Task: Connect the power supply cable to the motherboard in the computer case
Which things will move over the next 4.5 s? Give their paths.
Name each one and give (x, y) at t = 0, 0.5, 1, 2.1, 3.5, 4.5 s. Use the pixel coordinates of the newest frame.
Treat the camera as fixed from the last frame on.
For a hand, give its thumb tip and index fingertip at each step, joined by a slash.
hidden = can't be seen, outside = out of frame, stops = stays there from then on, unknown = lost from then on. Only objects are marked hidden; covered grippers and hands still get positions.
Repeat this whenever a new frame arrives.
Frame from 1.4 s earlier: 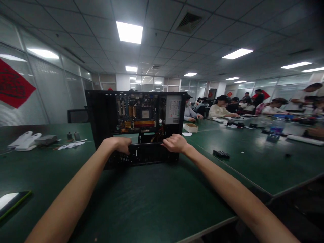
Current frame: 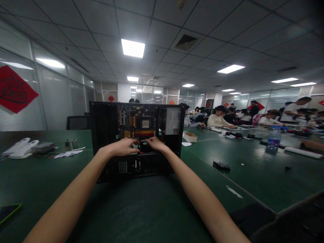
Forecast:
left hand: (139, 151)/(140, 144) (143, 147)/(145, 145) (141, 147)/(143, 145) (139, 143)/(141, 141) (142, 146)/(146, 133) (142, 148)/(147, 134)
right hand: (145, 140)/(147, 147) (145, 135)/(144, 141) (146, 126)/(146, 131) (138, 133)/(140, 136) (141, 143)/(137, 132) (150, 142)/(144, 141)

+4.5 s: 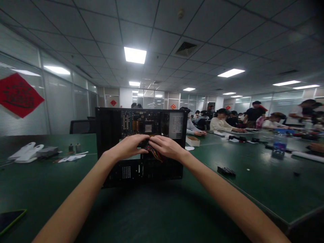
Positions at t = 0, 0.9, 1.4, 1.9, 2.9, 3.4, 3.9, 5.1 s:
multicolored power supply cable: (151, 148) (148, 148) (149, 149) (149, 149) (150, 149) (143, 146) (146, 148) (149, 148)
left hand: (146, 152)/(150, 138) (144, 146)/(145, 147) (144, 146)/(145, 148) (144, 146)/(145, 148) (144, 145)/(146, 147) (143, 145)/(144, 145) (144, 146)/(145, 147) (144, 144)/(146, 147)
right hand: (154, 146)/(147, 145) (157, 145)/(155, 145) (156, 149)/(154, 147) (156, 150)/(155, 148) (179, 172)/(181, 176) (148, 144)/(146, 145) (151, 145)/(148, 144) unknown

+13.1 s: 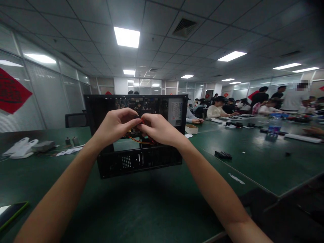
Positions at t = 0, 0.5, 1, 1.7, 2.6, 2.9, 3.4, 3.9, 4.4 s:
multicolored power supply cable: (142, 135) (152, 135) (148, 129) (147, 132) (148, 134) (148, 134) (149, 131) (144, 122) (146, 135)
left hand: (142, 122)/(140, 119) (142, 139)/(142, 139) (144, 132)/(142, 117) (143, 135)/(146, 120) (141, 137)/(148, 120) (142, 136)/(148, 121) (144, 132)/(148, 116) (139, 121)/(137, 114) (140, 129)/(140, 126)
right hand: (138, 126)/(142, 130) (147, 123)/(154, 127) (145, 123)/(151, 130) (145, 124)/(147, 132) (143, 127)/(140, 124) (144, 127)/(138, 123) (145, 128)/(137, 117) (144, 115)/(138, 106) (149, 127)/(145, 124)

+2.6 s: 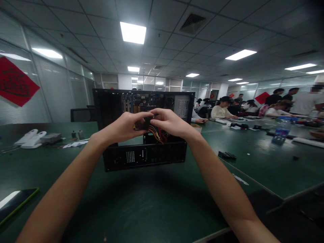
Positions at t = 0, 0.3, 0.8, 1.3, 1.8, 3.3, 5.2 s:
multicolored power supply cable: (154, 130) (154, 129) (155, 127) (149, 118) (150, 131) (149, 137) (149, 135)
left hand: (146, 132)/(154, 116) (147, 131)/(153, 116) (149, 128)/(153, 112) (144, 116)/(143, 109) (144, 125)/(144, 122) (144, 133)/(145, 135) (147, 131)/(148, 133)
right hand: (149, 122)/(146, 119) (149, 122)/(144, 119) (150, 124)/(143, 113) (150, 110)/(144, 102) (153, 123)/(149, 120) (156, 134)/(155, 133) (155, 132)/(153, 133)

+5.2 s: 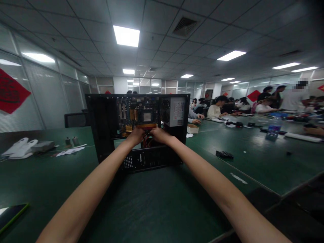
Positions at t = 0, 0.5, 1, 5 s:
black computer case: (139, 132) (139, 132) (139, 132) (127, 135)
left hand: (144, 134)/(146, 136) (142, 136)/(145, 138) (143, 135)/(144, 138) (117, 136)/(117, 141)
right hand: (153, 134)/(150, 135) (155, 134)/(152, 136) (152, 134)/(152, 134) (111, 178)/(120, 172)

